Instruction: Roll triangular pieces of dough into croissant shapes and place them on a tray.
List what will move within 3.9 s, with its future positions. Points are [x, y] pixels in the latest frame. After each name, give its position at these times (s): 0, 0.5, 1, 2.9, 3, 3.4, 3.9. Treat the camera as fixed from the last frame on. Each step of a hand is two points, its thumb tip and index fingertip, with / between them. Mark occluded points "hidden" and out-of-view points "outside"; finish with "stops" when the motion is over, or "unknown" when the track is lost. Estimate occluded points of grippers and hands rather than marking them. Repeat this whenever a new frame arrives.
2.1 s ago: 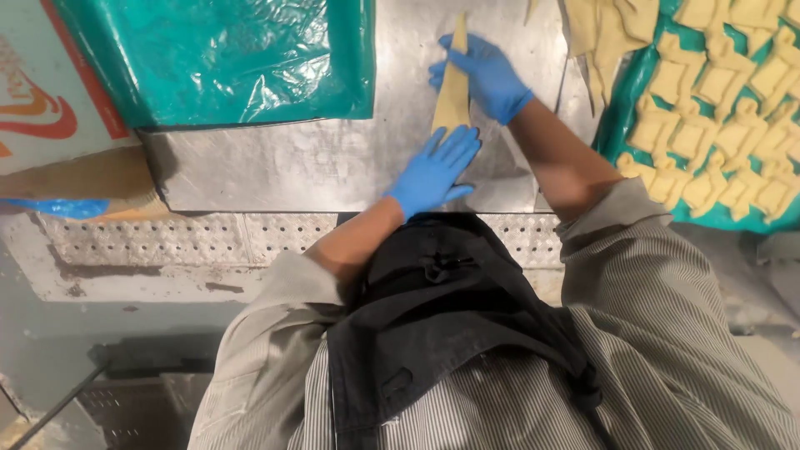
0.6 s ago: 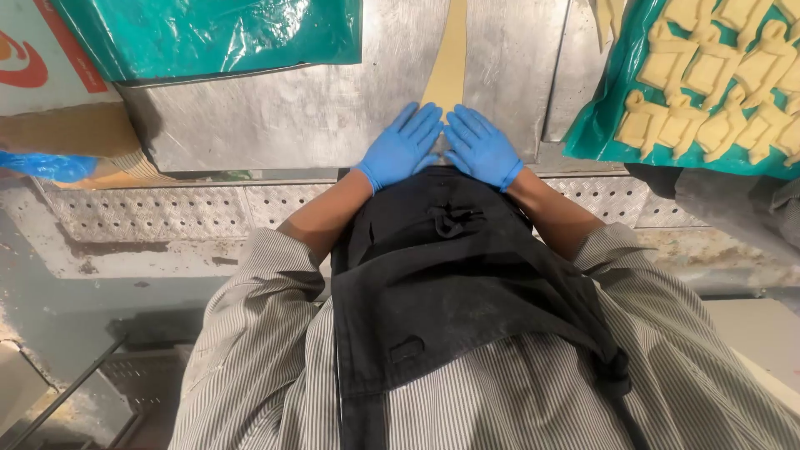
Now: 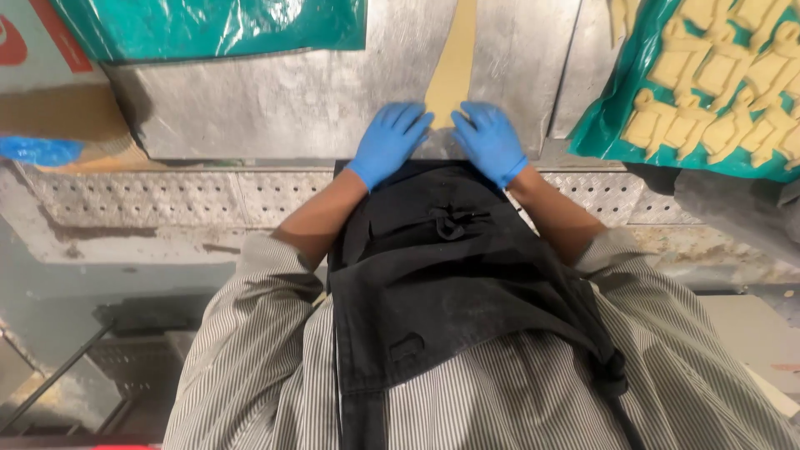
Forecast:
croissant dough triangle: [451, 75] [454, 79] [454, 72] [445, 45] [445, 41] [449, 56] [447, 57]
left hand: [424, 136]/[430, 113] [433, 129]/[436, 117] [450, 157]/[468, 118] [432, 149]/[458, 123] [438, 152]/[459, 120] [431, 129]/[436, 109] [432, 142]/[444, 105]
right hand: [457, 135]/[456, 113] [463, 137]/[449, 121] [468, 73]/[470, 65] unknown

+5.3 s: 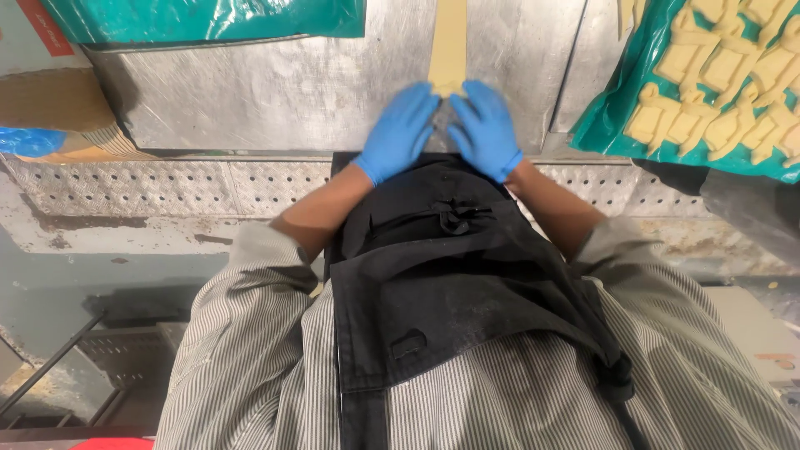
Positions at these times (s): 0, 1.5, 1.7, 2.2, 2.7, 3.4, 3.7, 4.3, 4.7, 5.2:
croissant dough triangle: [448, 65] [491, 104] [545, 139] [667, 206] [731, 238] [758, 236] [763, 227] [710, 224] [706, 218] [693, 200]
left hand: [431, 126]/[435, 95] [450, 80]/[466, 68] [477, 107]/[472, 112] [593, 144]/[591, 130] [654, 178]/[657, 153] [677, 172]/[696, 148] [651, 149]/[674, 118] [622, 145]/[645, 115] [621, 155]/[641, 129] [616, 143]/[624, 119]
right hand: [451, 127]/[451, 99] [534, 96]/[499, 62] [607, 163]/[578, 93] [688, 244]/[660, 170] [729, 270]/[733, 167] [752, 260]/[753, 174] [752, 246]/[776, 169] [689, 233]/[706, 147] [688, 237]/[704, 152] [687, 222]/[684, 130]

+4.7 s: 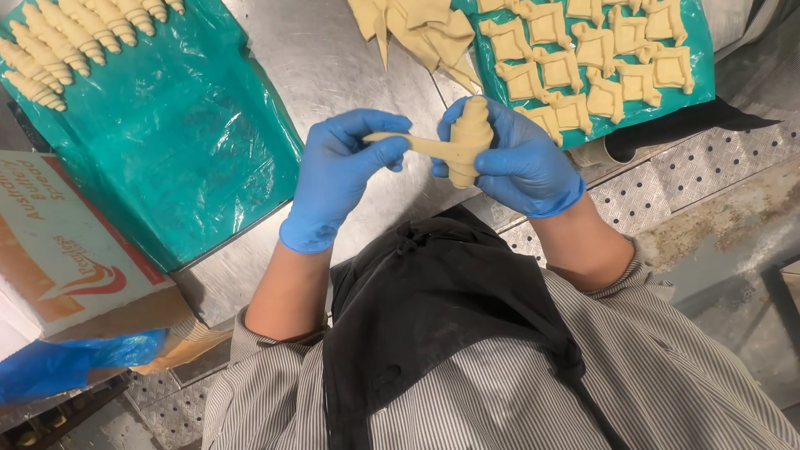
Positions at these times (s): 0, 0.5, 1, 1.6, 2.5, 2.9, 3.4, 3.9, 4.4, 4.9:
croissant dough triangle: [466, 145] [449, 141] [395, 149] [168, 147] [9, 89] outside [3, 77] stops
left hand: [398, 145]/[402, 126] [394, 141]/[393, 127] [357, 151]/[361, 138] [171, 142]/[187, 118] [30, 81]/outside [18, 76]/outside [325, 35]/outside [370, 14]/outside [376, 11]/outside [366, 128]/[371, 116]
right hand: [482, 162]/[454, 112] [470, 154]/[434, 109] [417, 145]/[384, 117] [197, 146]/[183, 121] [309, 120]/[310, 98] [314, 124]/[313, 100] [322, 128]/[327, 104] [380, 147]/[383, 126] [410, 7]/outside unknown

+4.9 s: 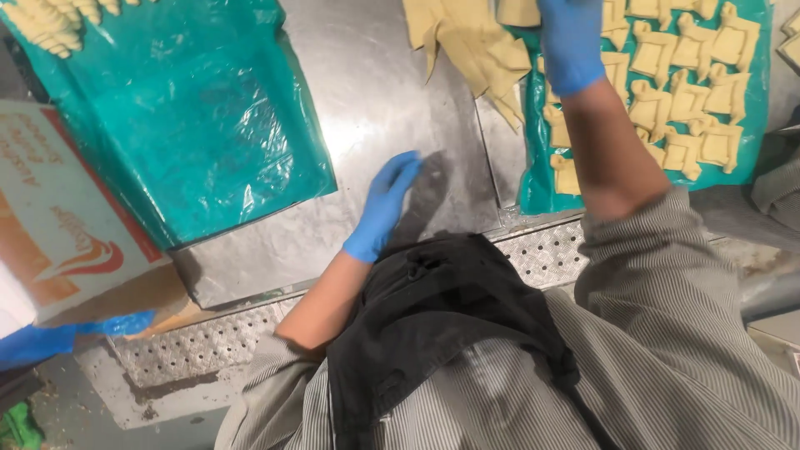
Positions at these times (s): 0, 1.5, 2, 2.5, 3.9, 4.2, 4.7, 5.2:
left hand: [413, 167]/[418, 152] [433, 226]/[421, 182] [436, 235]/[424, 194] [424, 229]/[412, 191] [404, 213]/[394, 185] [398, 205]/[390, 177] [359, 218]/[340, 194] [391, 184]/[390, 171]

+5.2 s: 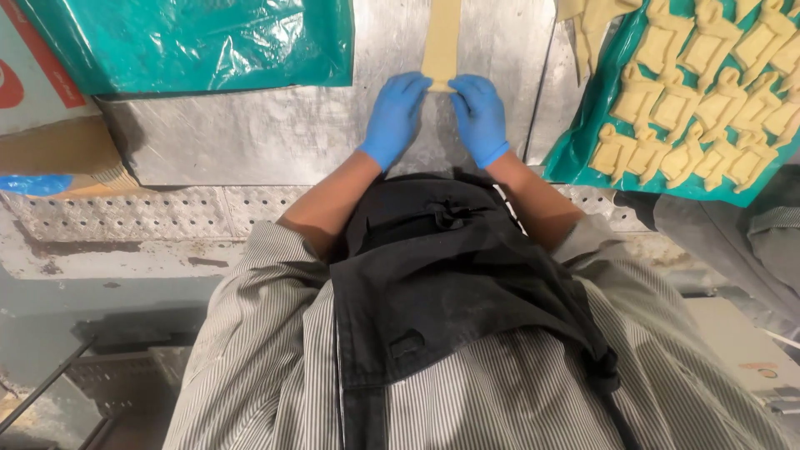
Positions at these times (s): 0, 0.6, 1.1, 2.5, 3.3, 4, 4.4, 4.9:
croissant dough triangle: [440, 60] [437, 57] [429, 11] [491, 259] [534, 263] [575, 272] [623, 285] [642, 281]
left hand: [423, 99]/[428, 82] [416, 76]/[394, 32] [380, 96]/[362, 61] [450, 193]/[427, 179] [460, 185]/[443, 166] [479, 188]/[473, 170] [487, 173]/[496, 155] [507, 169]/[519, 146]
right hand: [454, 100]/[451, 84] [422, 129]/[427, 84] [429, 41]/[432, 11] [510, 216]/[475, 162] [528, 220]/[492, 156] [535, 216]/[505, 146] [566, 214]/[536, 145] [575, 212]/[551, 144]

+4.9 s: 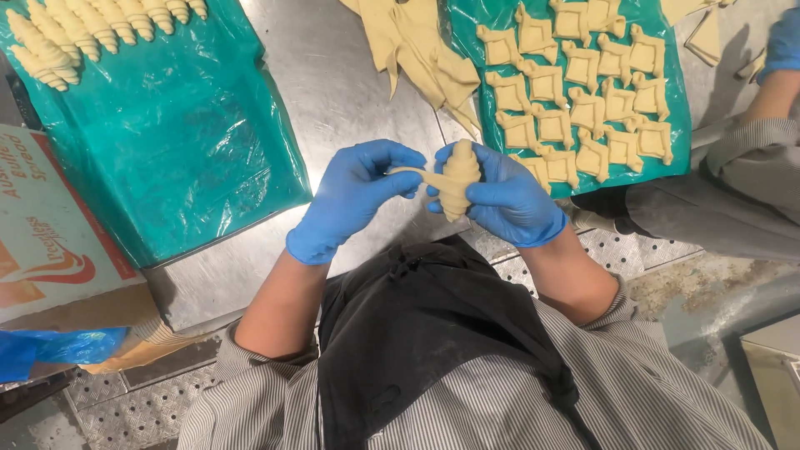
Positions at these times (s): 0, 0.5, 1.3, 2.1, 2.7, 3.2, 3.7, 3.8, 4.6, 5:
croissant dough triangle: [456, 181] [455, 174] [273, 145] [108, 24] outside stops
stack of flat dough triangles: [394, 35] [394, 35] [394, 35] [394, 35] [394, 35] outside outside outside [452, 74] [444, 72]
left hand: [413, 178]/[417, 162] [413, 180]/[418, 164] [294, 183]/[295, 165] [259, 215]/[264, 208] [274, 160]/[281, 155] [425, 48]/[415, 53] [398, 32]/[397, 35] [403, 35]/[400, 40] [399, 103]/[399, 102] [410, 109]/[381, 92]
right hand: [472, 187]/[442, 154] [472, 186]/[446, 146] [325, 164]/[300, 140] [136, 53]/[133, 19] [304, 136]/[307, 126] [503, 214]/[506, 209] [522, 224]/[525, 221] [523, 228]/[526, 225] [508, 228]/[511, 220] [483, 229]/[484, 220]

